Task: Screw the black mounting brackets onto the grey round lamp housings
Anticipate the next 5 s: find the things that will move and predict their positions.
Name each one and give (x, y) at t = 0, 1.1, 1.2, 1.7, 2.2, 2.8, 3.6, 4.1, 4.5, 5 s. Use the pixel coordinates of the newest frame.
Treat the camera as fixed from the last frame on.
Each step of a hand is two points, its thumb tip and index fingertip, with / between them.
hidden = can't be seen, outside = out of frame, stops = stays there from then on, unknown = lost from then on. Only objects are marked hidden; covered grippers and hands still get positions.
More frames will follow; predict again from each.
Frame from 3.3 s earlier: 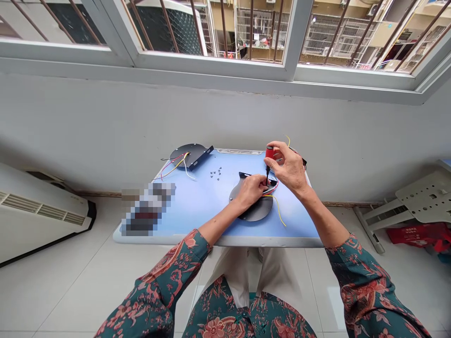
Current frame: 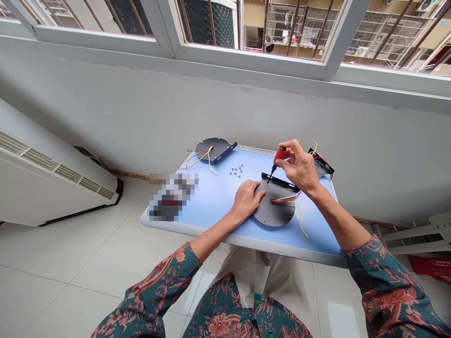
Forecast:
red-handled screwdriver: (276, 162) (306, 170) (306, 170) (305, 169) (306, 169) (305, 169) (306, 169) (303, 169) stops
grey round lamp housing with bracket and wires: (273, 202) (283, 207) (283, 207) (285, 208) (283, 208) (285, 208) stops
left hand: (262, 191)/(262, 185) (289, 192)/(297, 191) (291, 190)/(298, 191) (294, 190)/(297, 194) (294, 190)/(294, 193) (294, 189)/(293, 192) (294, 188)/(295, 190) (294, 189)/(292, 192) stops
right hand: (278, 161)/(278, 149) (305, 168)/(309, 161) (306, 169)/(309, 161) (302, 165)/(303, 157) (308, 165)/(303, 157) (302, 165)/(304, 158) (310, 167)/(303, 152) (305, 168)/(296, 156) stops

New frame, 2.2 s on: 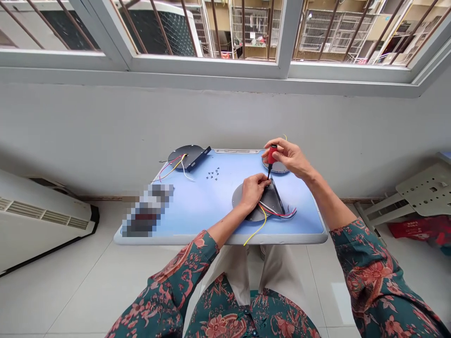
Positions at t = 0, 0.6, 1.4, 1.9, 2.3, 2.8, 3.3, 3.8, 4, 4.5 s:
left hand: (269, 182)/(269, 185) (269, 182)/(268, 184) (269, 181)/(270, 182) (269, 182)/(267, 184) (269, 182)/(268, 186) (269, 182)/(266, 185) (268, 182)/(269, 186) (264, 186)/(269, 187) (265, 184)/(267, 186) (212, 173)/(216, 175)
right hand: (271, 157)/(266, 150) (266, 157)/(267, 151) (274, 158)/(265, 145) (269, 160)/(259, 150) (269, 160)/(257, 149) (269, 158)/(258, 150) (272, 157)/(268, 146) (271, 157)/(266, 145) (272, 159)/(267, 144) (276, 147)/(281, 135)

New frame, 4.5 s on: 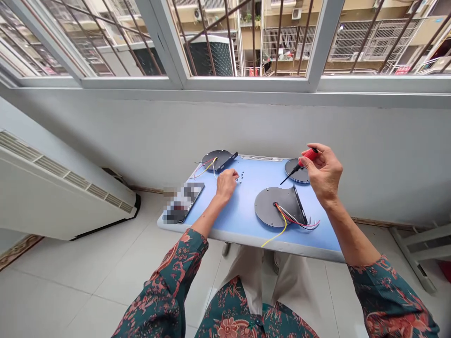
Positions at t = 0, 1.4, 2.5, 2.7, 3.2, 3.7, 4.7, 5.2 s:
red-handled screwdriver: (300, 164) (277, 168) (291, 170) (289, 169) (290, 170) (291, 169) (295, 168) (317, 171)
grey round lamp housing with bracket and wires: (278, 206) (283, 209) (287, 212) stops
left hand: (237, 177)/(241, 179) (272, 198)/(273, 193) (286, 187)/(291, 191) (286, 187)/(290, 190) (288, 188)/(285, 192) (289, 188)/(285, 191) (287, 189)/(289, 190) (279, 184)/(282, 186)
right hand: (303, 157)/(308, 146) (269, 166)/(271, 160) (288, 165)/(284, 155) (287, 164)/(281, 158) (289, 166)/(281, 156) (293, 164)/(285, 156) (293, 160)/(298, 155) (332, 157)/(336, 157)

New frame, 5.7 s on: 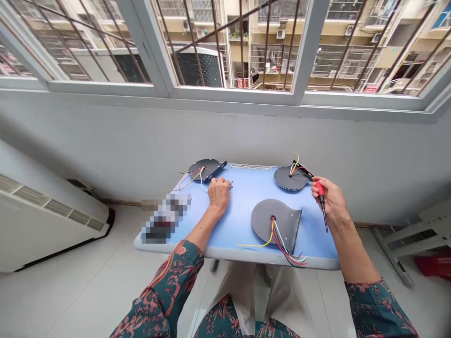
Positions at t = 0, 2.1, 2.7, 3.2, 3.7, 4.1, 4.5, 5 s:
red-handled screwdriver: (322, 201) hidden (291, 182) (292, 190) (258, 200) (310, 260) (326, 262) (317, 246)
grey round lamp housing with bracket and wires: (275, 222) (260, 170) stops
grey round lamp housing with bracket and wires: (206, 170) (206, 170) (206, 170) (207, 167) (207, 168) (255, 201) (282, 213) (277, 213)
left hand: (229, 185)/(230, 187) (248, 177)/(250, 177) (246, 176)/(250, 177) (215, 167)/(214, 166) (203, 176)/(208, 174) (244, 231)/(252, 236) (292, 248)/(293, 244) (294, 240)/(291, 240)

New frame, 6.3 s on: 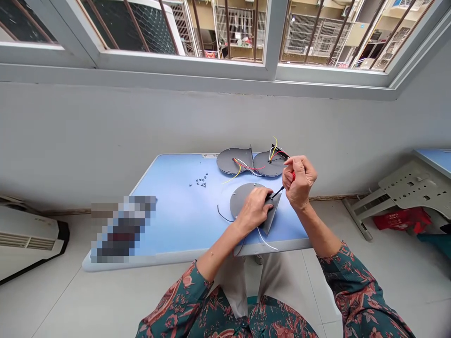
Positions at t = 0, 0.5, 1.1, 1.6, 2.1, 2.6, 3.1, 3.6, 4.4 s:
red-handled screwdriver: (285, 185) (283, 186) (281, 177) (283, 178) (282, 177) (278, 177) (277, 174) (276, 175) (280, 173)
left hand: (269, 205)/(274, 195) (268, 202)/(274, 197) (268, 201)/(273, 198) (267, 201)/(272, 197) (265, 201)/(272, 195) (272, 193)/(273, 196) (272, 193)/(271, 197) (272, 194)/(273, 197) (268, 195)/(271, 197)
right hand: (294, 157)/(287, 167) (286, 159)/(286, 172) (277, 161)/(285, 167) (279, 168)/(286, 169) (286, 174)/(283, 174) (275, 173)/(275, 170) (278, 170)/(271, 165) (279, 173)/(269, 163) (285, 171)/(274, 157)

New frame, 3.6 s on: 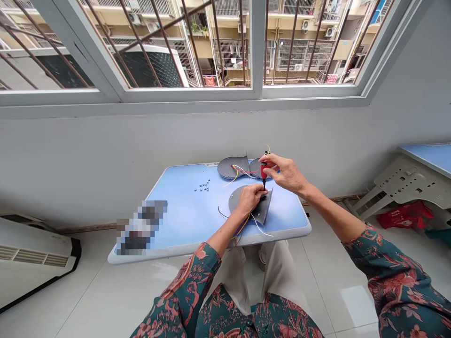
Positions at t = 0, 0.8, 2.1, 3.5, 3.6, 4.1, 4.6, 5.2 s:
red-handled screwdriver: (264, 173) (268, 172) (255, 167) (252, 170) (250, 169) (246, 166) (250, 164) (246, 165)
left hand: (265, 192)/(266, 195) (262, 194)/(265, 195) (206, 188)/(212, 186) (242, 185)/(247, 180) (242, 185)/(248, 181) (248, 183)/(252, 185) (250, 183)/(253, 185) (250, 182)/(249, 187)
right hand: (266, 171)/(258, 164) (272, 169)/(261, 159) (255, 161)/(254, 155) (252, 164)/(250, 159) (249, 165)/(246, 162) (245, 165)/(239, 160) (247, 161)/(249, 156) (250, 161)/(242, 158)

